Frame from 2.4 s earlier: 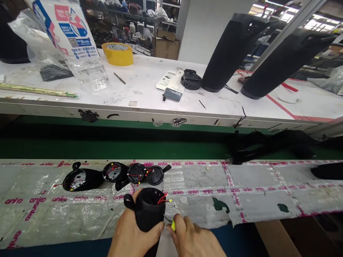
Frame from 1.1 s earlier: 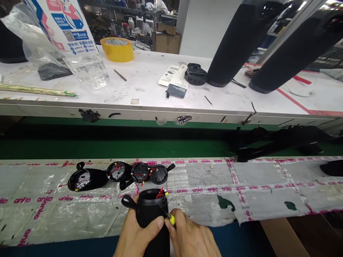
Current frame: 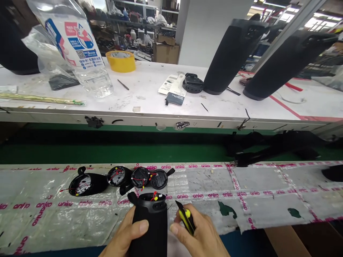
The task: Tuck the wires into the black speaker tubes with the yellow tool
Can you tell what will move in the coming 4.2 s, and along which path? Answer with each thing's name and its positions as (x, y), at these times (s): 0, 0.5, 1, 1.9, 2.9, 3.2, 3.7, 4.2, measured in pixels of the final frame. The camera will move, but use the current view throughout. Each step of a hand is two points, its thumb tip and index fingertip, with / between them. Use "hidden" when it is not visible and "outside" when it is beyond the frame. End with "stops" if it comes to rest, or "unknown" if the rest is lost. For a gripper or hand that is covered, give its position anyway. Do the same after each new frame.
yellow and black hand tool: (186, 218) (184, 222) (181, 227) (180, 231) (185, 238) (183, 237) stops
black speaker tube with wires: (150, 226) (157, 216) (153, 232) (157, 236) (162, 239) stops
left hand: (147, 220)/(154, 207) (159, 207)/(148, 183) (150, 214)/(151, 202) (166, 233)/(162, 204) (167, 237)/(157, 201) (164, 236)/(153, 199) (164, 240)/(160, 204) (166, 238)/(158, 200)

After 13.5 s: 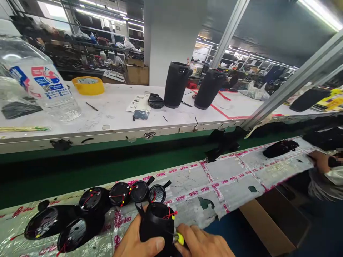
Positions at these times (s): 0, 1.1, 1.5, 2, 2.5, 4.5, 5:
yellow and black hand tool: hidden (165, 236) (162, 238) (160, 239) (158, 240) hidden hidden
black speaker tube with wires: (157, 231) (144, 233) (144, 236) (141, 234) (139, 236) (142, 235) (139, 245)
left hand: (160, 240)/(163, 211) (152, 230)/(145, 209) (151, 230)/(142, 206) (150, 229)/(141, 207) (149, 228)/(138, 208) (138, 218)/(134, 206) (135, 214)/(146, 220)

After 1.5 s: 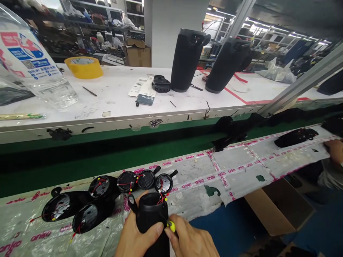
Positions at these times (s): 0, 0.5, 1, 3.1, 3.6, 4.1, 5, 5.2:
yellow and black hand tool: (171, 226) (169, 227) (167, 227) hidden hidden hidden (176, 233) (183, 226)
black speaker tube with wires: (153, 223) (150, 222) (148, 223) (151, 222) (148, 231) (154, 232) (156, 233) (153, 236)
left hand: (160, 219)/(149, 194) (159, 218)/(148, 195) (157, 217)/(145, 197) (146, 207)/(141, 194) (143, 202)/(153, 207) (163, 230)/(161, 197) (163, 237)/(153, 199) (162, 233)/(160, 200)

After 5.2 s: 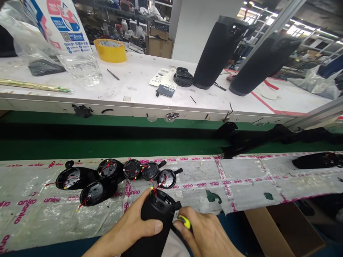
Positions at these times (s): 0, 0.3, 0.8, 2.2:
yellow and black hand tool: (185, 222) (181, 225) (179, 225) (178, 229)
left hand: (164, 223)/(164, 192) (164, 223)/(164, 190) (166, 228)/(163, 192) (162, 231)/(160, 196)
right hand: (182, 222)/(183, 219) (181, 225)/(186, 225) (180, 226)/(185, 227) (178, 223)/(182, 229)

